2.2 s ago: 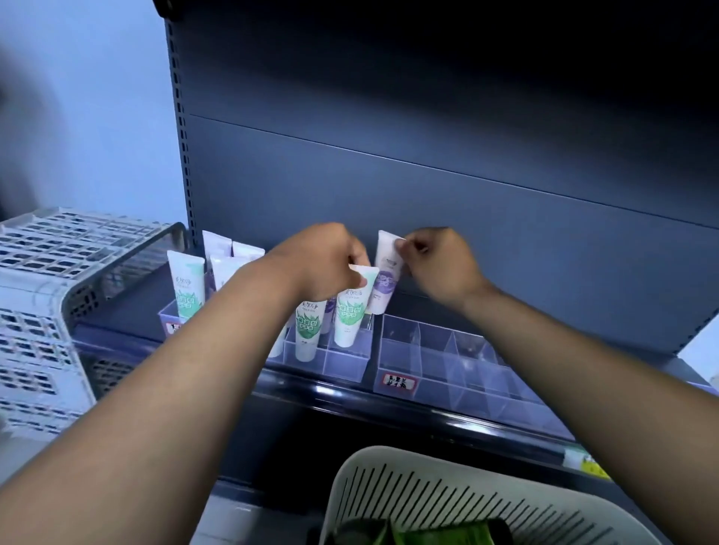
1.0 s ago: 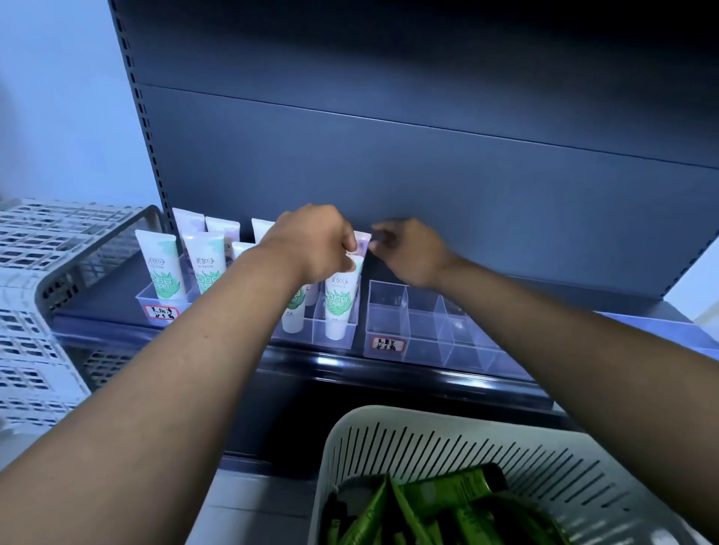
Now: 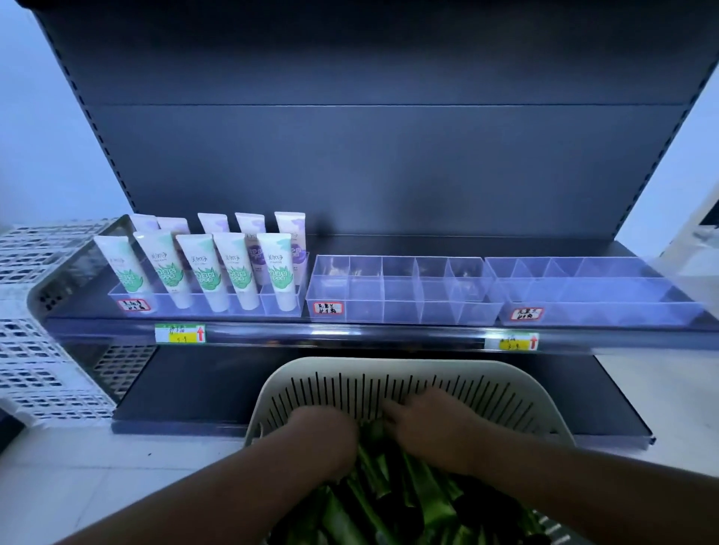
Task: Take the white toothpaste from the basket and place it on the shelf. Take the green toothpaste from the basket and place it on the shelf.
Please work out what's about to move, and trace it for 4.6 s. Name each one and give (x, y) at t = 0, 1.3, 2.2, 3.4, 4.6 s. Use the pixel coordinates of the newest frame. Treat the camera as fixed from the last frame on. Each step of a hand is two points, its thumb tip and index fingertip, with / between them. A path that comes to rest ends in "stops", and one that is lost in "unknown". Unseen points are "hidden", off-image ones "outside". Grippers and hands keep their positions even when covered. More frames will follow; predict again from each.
green tube with black cap: hidden (334, 363) (324, 251) (332, 269) (331, 275)
green tube with black cap: hidden (413, 346) (366, 209) (338, 232) (347, 248)
left hand: (333, 464)/(329, 454) (333, 370)/(333, 358) (323, 214)/(324, 218) (331, 236)/(333, 235) (362, 439)/(341, 454)
right hand: (430, 441)/(422, 433) (407, 374)/(424, 350) (368, 187)/(375, 201) (334, 219)/(335, 229) (422, 453)/(459, 467)

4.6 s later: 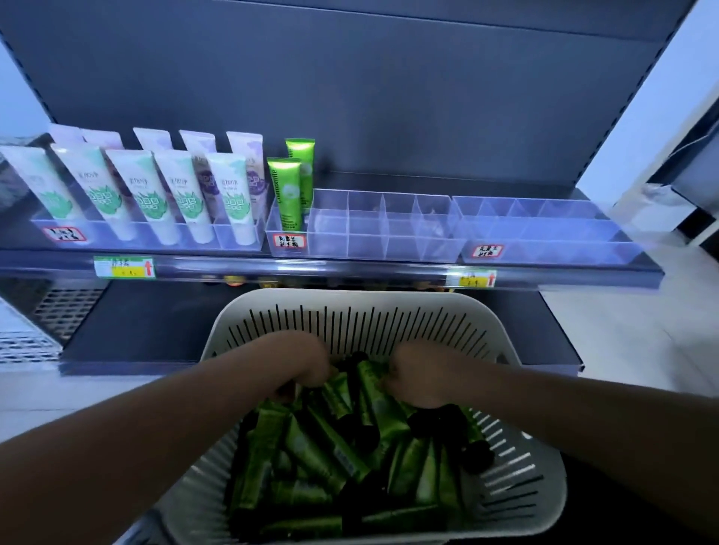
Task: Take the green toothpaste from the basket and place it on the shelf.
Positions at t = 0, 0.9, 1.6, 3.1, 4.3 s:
green tube with black cap: hidden (328, 375) (323, 229) (330, 203) (329, 197)
green tube with black cap: hidden hidden (421, 298) (336, 159) (332, 152)
left hand: (324, 368)/(303, 383) (330, 373)/(323, 363) (325, 200)/(294, 194) (338, 168)/(339, 166) (329, 177)/(313, 174)
right hand: (381, 378)/(414, 388) (412, 404)/(425, 389) (443, 295)/(430, 277) (347, 154)/(339, 150) (356, 142)/(354, 152)

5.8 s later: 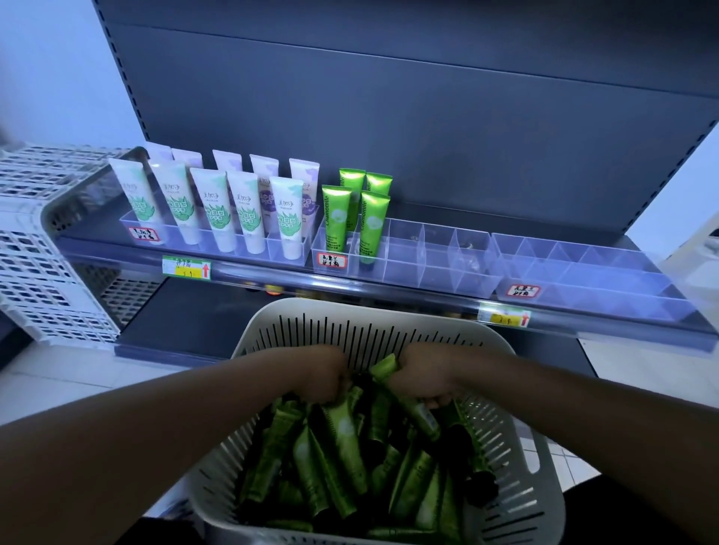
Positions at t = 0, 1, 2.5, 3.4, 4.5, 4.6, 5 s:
green tube with black cap: (344, 436) (390, 248) (411, 232) (413, 231) stops
green tube with black cap: (407, 399) (454, 195) (425, 197) (429, 196) (434, 192) stops
left hand: (327, 390)/(324, 396) (389, 190)/(384, 205) (428, 194)/(429, 199) (415, 182)/(432, 187) (302, 402)/(319, 392) (309, 402)/(329, 389) (326, 398)/(340, 384)
right hand: (394, 383)/(415, 402) (454, 160)/(456, 181) (425, 185)/(421, 195) (439, 178)/(434, 178) (402, 361)/(413, 372) (394, 378)/(405, 387) (387, 395)/(404, 401)

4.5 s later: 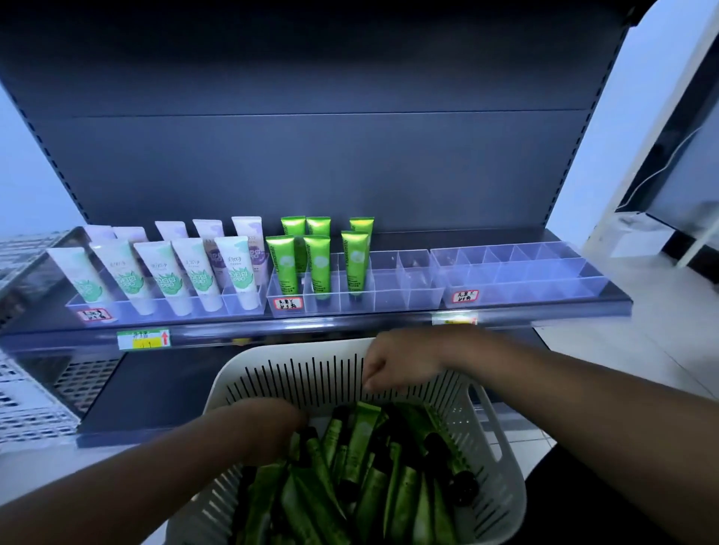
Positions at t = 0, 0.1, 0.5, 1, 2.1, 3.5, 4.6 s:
green tube with black cap: hidden hidden hidden hidden (354, 297) (391, 238) (381, 248)
green tube with black cap: (359, 445) (359, 445) (356, 449) (349, 448) (417, 248) (402, 223) (394, 235)
left hand: (282, 449)/(298, 434) (289, 447)/(308, 429) (306, 439)/(319, 421) (301, 462)/(297, 453) (361, 309)/(370, 312) (391, 220)/(386, 220) (380, 221)/(381, 208)
right hand: (366, 386)/(379, 394) (363, 404)/(375, 410) (365, 421)/(383, 423) (348, 426)/(368, 418) (423, 208)/(430, 224) (406, 206)/(406, 212) (402, 216)/(402, 220)

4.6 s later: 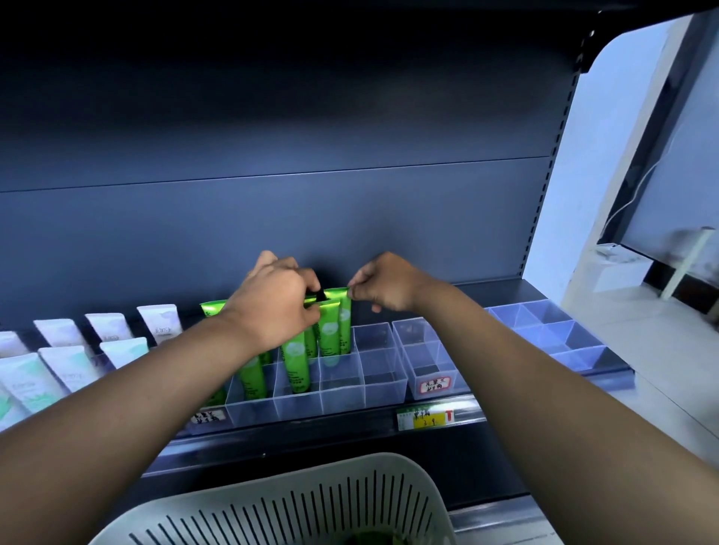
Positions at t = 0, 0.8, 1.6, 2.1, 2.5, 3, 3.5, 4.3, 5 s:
green tube with black cap: hidden hidden hidden hidden hidden hidden outside outside (318, 403)
left hand: (320, 302)/(322, 284) outside outside outside outside outside outside outside (196, 497)/(205, 505)
right hand: (351, 291)/(352, 294) (369, 399)/(377, 413) outside outside outside outside outside outside (323, 409)/(326, 404)

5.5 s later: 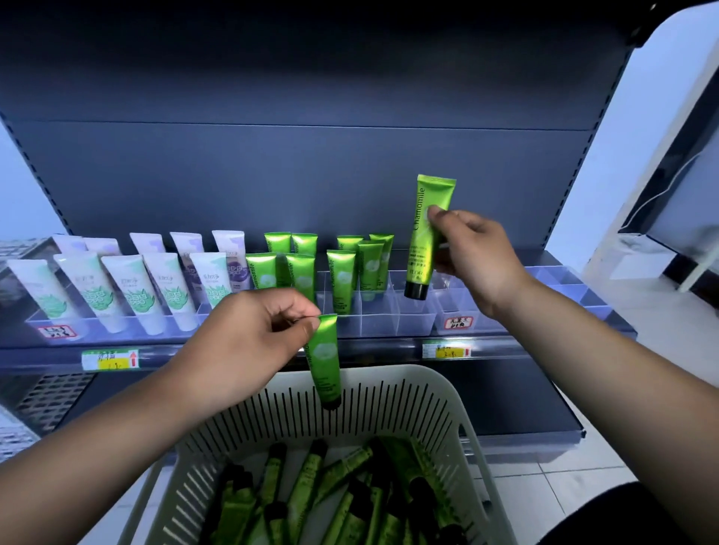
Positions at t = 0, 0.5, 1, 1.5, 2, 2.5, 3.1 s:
green tube with black cap: (324, 360) (377, 254) (376, 271) (377, 287) (377, 293) stops
green tube with black cap: (426, 236) (411, 227) (398, 240) (394, 260) (391, 284) stops
left hand: (314, 319)/(317, 326) (372, 208)/(374, 214) (377, 233)/(380, 235) (382, 252)/(386, 252) (382, 258)/(385, 260) (378, 256)/(383, 255) (379, 259)/(381, 253)
right hand: (430, 207)/(429, 236) (420, 211)/(429, 219) (407, 221)/(409, 228) (400, 241)/(401, 244) (391, 255)/(394, 254) (392, 259)/(397, 267) (397, 258)/(407, 275)

